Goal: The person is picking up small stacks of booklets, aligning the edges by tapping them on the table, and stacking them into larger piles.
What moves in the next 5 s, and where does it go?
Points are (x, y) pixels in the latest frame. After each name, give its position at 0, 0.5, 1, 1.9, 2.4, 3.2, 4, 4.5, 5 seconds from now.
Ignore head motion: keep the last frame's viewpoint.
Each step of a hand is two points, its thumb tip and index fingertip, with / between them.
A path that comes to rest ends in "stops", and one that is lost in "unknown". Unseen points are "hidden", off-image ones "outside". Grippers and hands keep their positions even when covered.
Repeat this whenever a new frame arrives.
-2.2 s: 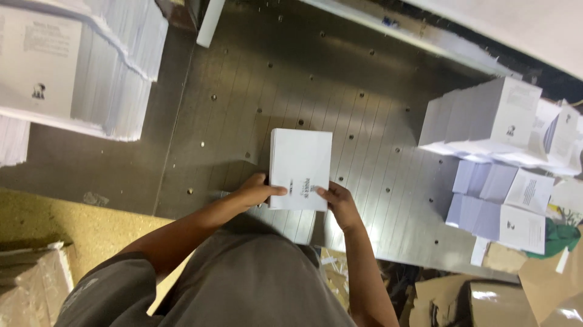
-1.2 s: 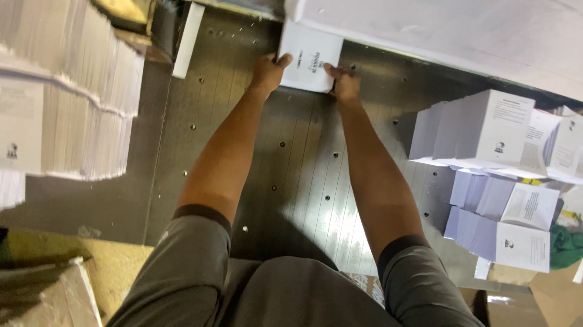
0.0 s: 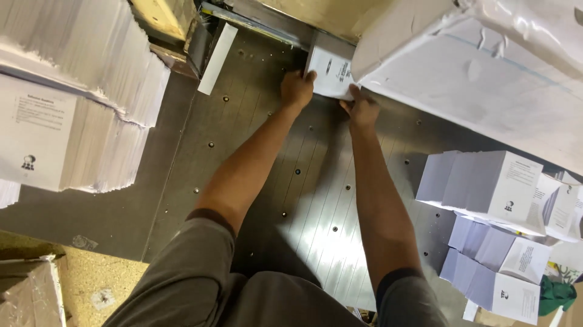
left hand: (313, 77)/(310, 85) (320, 80)/(306, 74) (309, 92)/(302, 74) (309, 89)/(301, 71) (235, 229)/(216, 202) (212, 241)/(218, 248) (212, 240)/(214, 251) (213, 240)/(215, 251) (199, 214)/(191, 226)
right hand: (350, 88)/(352, 96) (338, 95)/(347, 89) (340, 103)/(348, 88) (344, 94)/(356, 92) (392, 249)/(397, 266) (460, 301)/(441, 307) (460, 303)/(443, 305) (458, 300)/(442, 308) (322, 160)/(322, 148)

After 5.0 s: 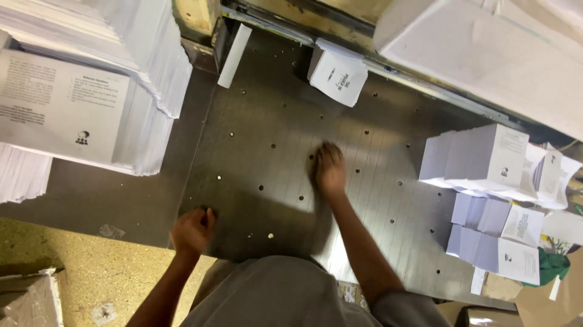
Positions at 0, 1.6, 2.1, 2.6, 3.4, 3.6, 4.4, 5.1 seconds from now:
stack of white booklets with title page: (338, 75) (253, 227) (285, 271) (320, 264) (344, 248) (345, 245) (347, 239) (561, 239)
left hand: (212, 212)/(205, 223) (246, 260)/(233, 260) (295, 307)/(271, 302) (305, 263)/(301, 253) (327, 258)/(324, 217) (323, 256)/(321, 215) (329, 242)/(329, 222) (558, 246)/(527, 221)
right hand: (324, 156)/(323, 145) (269, 208)/(261, 186) (291, 247)/(303, 234) unknown

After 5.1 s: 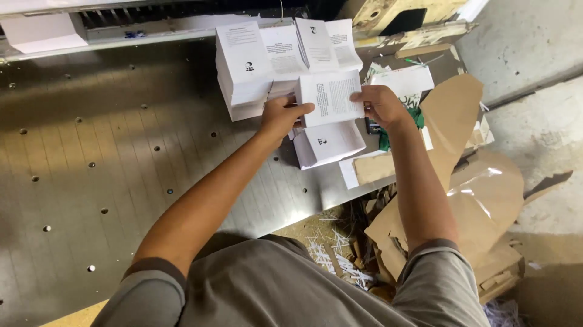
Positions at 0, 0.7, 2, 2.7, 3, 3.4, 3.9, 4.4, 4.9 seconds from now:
stack of white booklets with title page: (331, 98) (324, 101) (318, 104) stops
stack of white booklets with small illustration: (44, 32) (44, 32) (44, 32) (44, 32) (44, 32) (76, 59) (89, 175) (205, 208) (239, 196)
left hand: (315, 106)/(300, 101) (312, 104)/(302, 107) (278, 132)/(257, 124) (83, 146)/(40, 119) (59, 89)/(4, 49) (43, 81)/outside (61, 167)/(111, 171) (193, 212)/(190, 202) (222, 212)/(207, 175)
right hand: (348, 98)/(347, 97) (339, 99)/(343, 98) (305, 112)/(300, 111) (145, 89)/(152, 85) (85, 54)/(105, 47) (130, 81)/(146, 67) (103, 183)/(98, 164) (227, 207)/(229, 202) (253, 209)/(260, 176)

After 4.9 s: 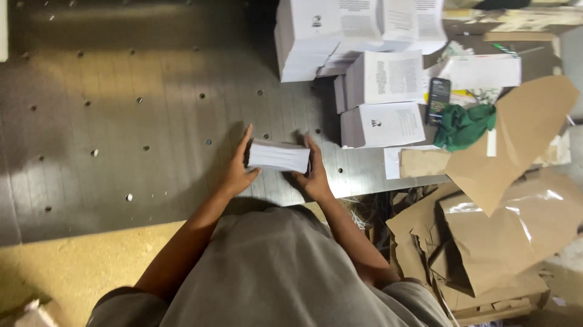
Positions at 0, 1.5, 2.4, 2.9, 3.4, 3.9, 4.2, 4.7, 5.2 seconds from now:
stack of white booklets with small illustration: (279, 156) (317, 141) (401, 122) (402, 117) (404, 121) (407, 122) (407, 122) hidden hidden
left hand: (259, 169)/(252, 128) (294, 176)/(282, 136) (386, 121)/(368, 123) (393, 114)/(369, 114) (406, 112)/(354, 109) (258, 136)/(254, 135) (219, 178)/(220, 178) (140, 191)/(139, 185) outside
right hand: (289, 173)/(304, 141) (297, 137)/(321, 133) (419, 116)/(421, 118) (419, 113)/(419, 118) (462, 103)/(415, 115) (358, 169)/(350, 174) (267, 191)/(270, 194) (174, 157)/(178, 155) outside

